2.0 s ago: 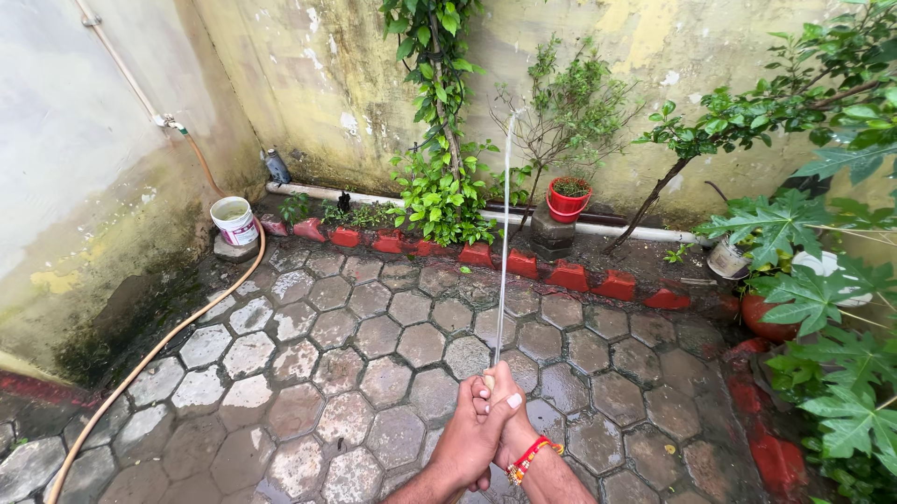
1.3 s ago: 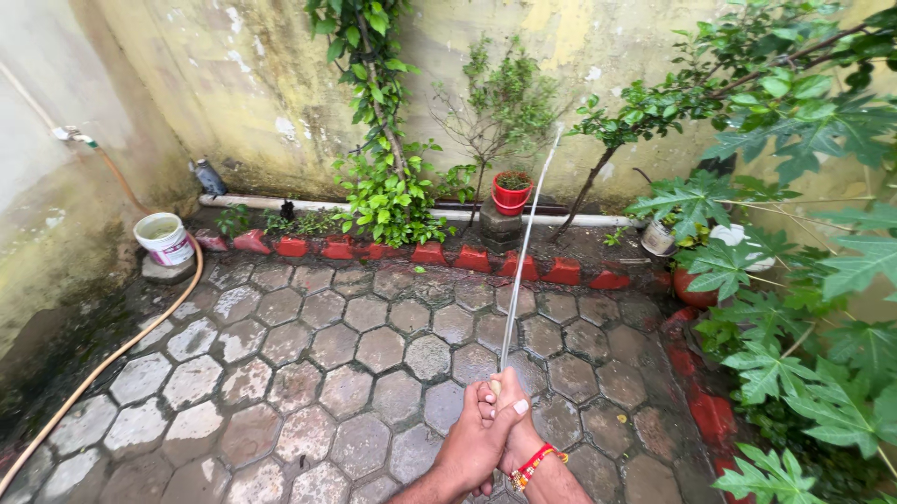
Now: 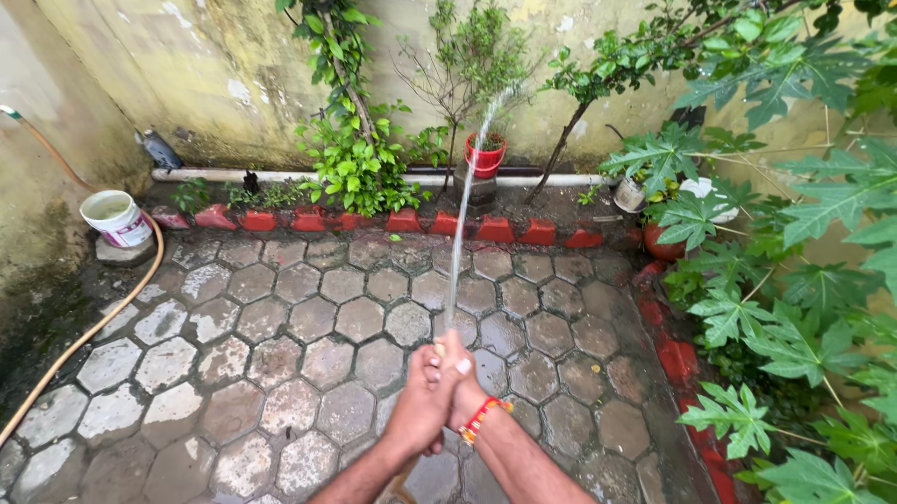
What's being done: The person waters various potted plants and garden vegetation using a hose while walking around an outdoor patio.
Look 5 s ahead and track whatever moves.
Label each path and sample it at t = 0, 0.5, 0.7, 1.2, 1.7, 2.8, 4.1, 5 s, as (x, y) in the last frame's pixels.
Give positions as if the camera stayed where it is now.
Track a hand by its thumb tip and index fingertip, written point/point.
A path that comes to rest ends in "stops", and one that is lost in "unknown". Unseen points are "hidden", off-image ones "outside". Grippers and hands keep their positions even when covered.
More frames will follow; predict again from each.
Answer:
orange garden hose: (439, 350) (444, 349) (454, 351) (419, 351) (467, 354) (459, 354) (414, 351) (464, 351)
left hand: (464, 363)/(438, 352) (468, 362)/(443, 349) (478, 367)/(451, 349) (442, 363)/(417, 350) (491, 369)/(463, 356) (485, 367)/(457, 358) (436, 364)/(410, 352) (490, 364)/(457, 353)
right hand: (441, 333)/(439, 363) (445, 333)/(445, 361) (457, 333)/(456, 363) (422, 334)/(422, 358) (471, 337)/(467, 367) (462, 337)/(460, 365) (416, 334)/(416, 362) (469, 333)/(466, 363)

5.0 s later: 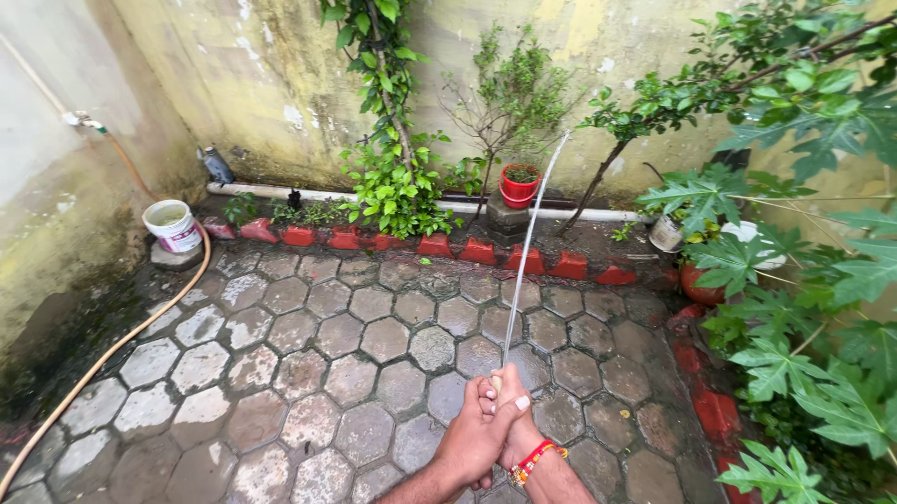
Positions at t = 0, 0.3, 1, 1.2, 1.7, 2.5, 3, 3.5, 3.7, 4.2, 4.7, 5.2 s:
orange garden hose: (496, 384) (473, 380) (488, 368) (483, 365) (499, 371) (409, 359) (370, 333) (345, 319) (349, 313) (369, 322) (375, 317) (384, 299)
left hand: (523, 400)/(489, 385) (499, 393)/(466, 380) (515, 386)/(480, 366) (513, 383)/(480, 365) (528, 389)/(491, 369) (433, 372)/(405, 354) (386, 349)/(369, 327) (353, 349)/(345, 313) (349, 349)/(354, 320) (375, 342)/(384, 335) (394, 335)/(392, 333) (402, 319)/(399, 303)
right hand: (501, 366)/(496, 395) (475, 362)/(472, 390) (491, 350)/(487, 380) (485, 348)/(484, 376) (502, 352)/(498, 382) (412, 337)/(412, 370) (379, 313)/(375, 343) (353, 299)/(351, 330) (354, 290)/(352, 325) (378, 294)/(372, 338) (379, 292)/(379, 330) (389, 277)/(382, 312)

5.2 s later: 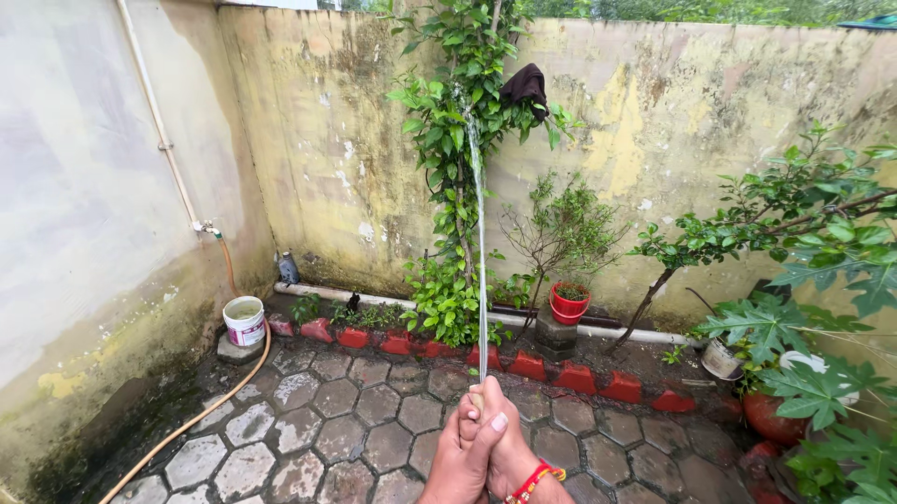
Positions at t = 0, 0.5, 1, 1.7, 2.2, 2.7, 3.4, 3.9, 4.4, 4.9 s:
orange garden hose: (476, 400) (479, 398) (485, 402) (490, 401) (488, 399) (496, 403) (497, 413) (503, 419) (481, 402) (464, 397)
left hand: (496, 421)/(485, 407) (494, 417)/(486, 408) (500, 421)/(490, 411) (504, 423)/(499, 406) (502, 419)/(494, 408) (513, 424)/(501, 412) (511, 431)/(504, 422) (517, 438)/(508, 428) (494, 421)/(485, 413) (479, 416)/(471, 409)
right hand: (481, 380)/(477, 413) (483, 380)/(477, 410) (491, 383)/(482, 414) (497, 381)/(487, 412) (492, 379)/(485, 409) (503, 382)/(492, 414) (501, 392)/(493, 423) (509, 400)/(500, 430) (484, 382)/(478, 413) (468, 377)/(461, 409)

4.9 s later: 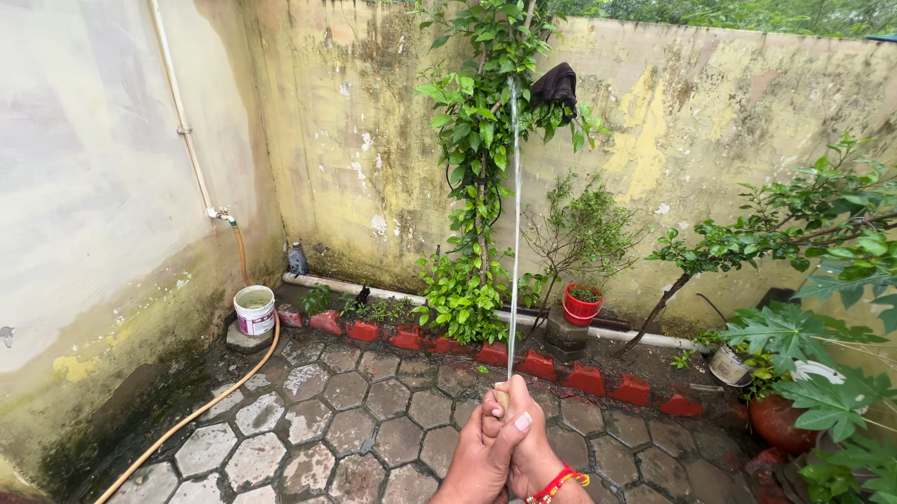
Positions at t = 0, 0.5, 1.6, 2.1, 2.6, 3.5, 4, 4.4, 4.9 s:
orange garden hose: (502, 399) (496, 404) (490, 413) (474, 413) (476, 407) (474, 404) (457, 400) (458, 404) (470, 414)
left hand: (519, 419)/(506, 410) (518, 422)/(504, 412) (512, 431)/(500, 432) (495, 427)/(483, 429) (496, 428)/(479, 418) (493, 422)/(481, 411) (476, 420)/(463, 410) (478, 424)/(464, 414) (488, 431)/(474, 423)
right hand: (506, 378)/(500, 411) (499, 383)/(495, 417) (492, 391)/(487, 424) (478, 392)/(473, 421) (478, 387)/(478, 418) (473, 384)/(475, 414) (457, 382)/(459, 409) (459, 385)/(460, 415) (469, 395)/(472, 425)

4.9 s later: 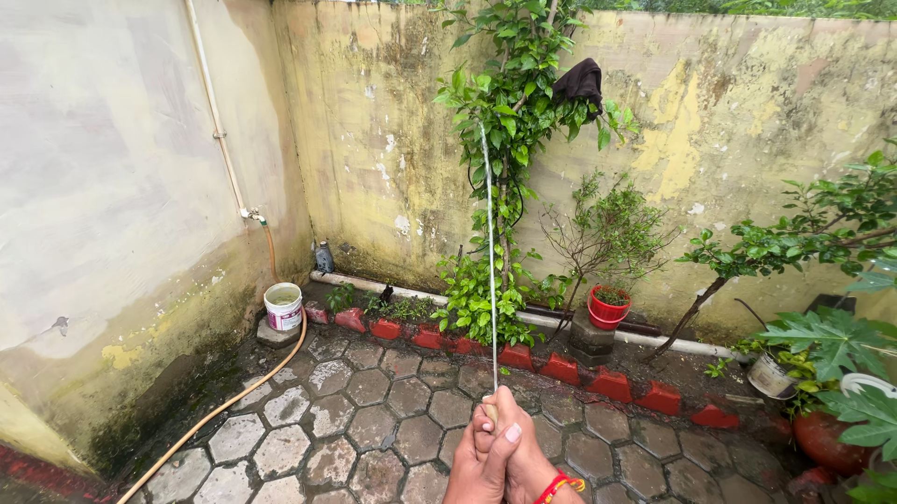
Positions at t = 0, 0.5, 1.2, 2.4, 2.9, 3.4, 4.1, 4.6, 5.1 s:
orange garden hose: (491, 413) (499, 421) (504, 420) (504, 427) (509, 423) (515, 425) (516, 425) (515, 430) (516, 448)
left hand: (508, 431)/(494, 422) (516, 437)/(503, 431) (524, 439)/(510, 431) (522, 441)/(509, 438) (528, 441)/(514, 435) (536, 446)/(522, 438) (536, 441)/(526, 431) (537, 445)/(525, 457) (546, 462)/(535, 473)
right hand: (491, 394)/(493, 424) (500, 403)/(501, 430) (506, 403)/(507, 431) (505, 407)/(507, 435) (512, 405)/(510, 435) (520, 407)/(517, 439) (518, 407)/(517, 439) (516, 410)/(515, 444) (512, 424)/(513, 457)

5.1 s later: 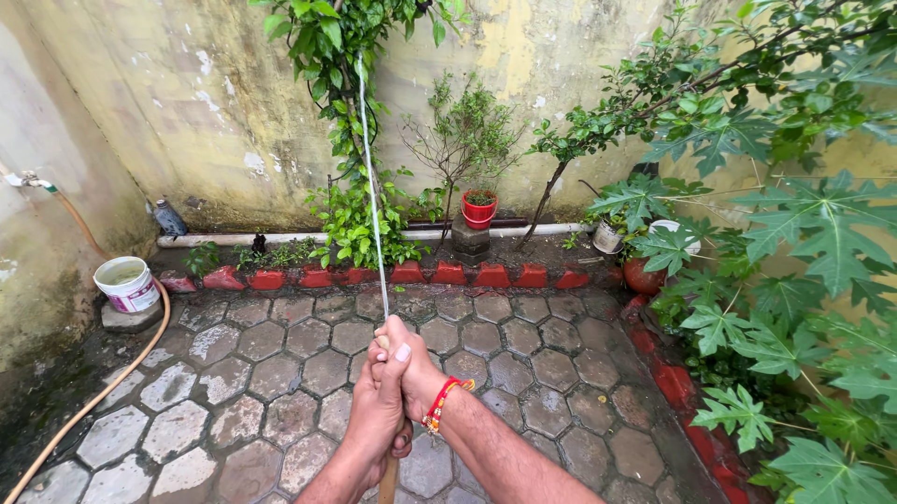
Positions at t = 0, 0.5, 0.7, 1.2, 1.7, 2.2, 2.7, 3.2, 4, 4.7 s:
orange garden hose: (383, 343) (387, 346) (390, 347) (393, 340) (394, 338) (395, 341) (392, 345) (393, 343) (399, 342) (404, 339)
left hand: (402, 345)/(402, 359) (413, 350)/(407, 362) (414, 351)/(406, 361) (419, 344)/(412, 357) (421, 343)/(410, 357) (420, 346)/(412, 357) (418, 348)/(411, 366) (418, 350)/(409, 361) (427, 347)/(416, 360) (430, 343)/(420, 357)
right hand: (381, 324)/(385, 352) (384, 325)/(391, 356) (387, 325)/(393, 356) (394, 319)/(397, 350) (390, 319)/(399, 350) (388, 319)/(395, 350) (386, 324)/(395, 356) (388, 324)/(395, 354) (395, 322)/(402, 352) (402, 320)/(409, 351)

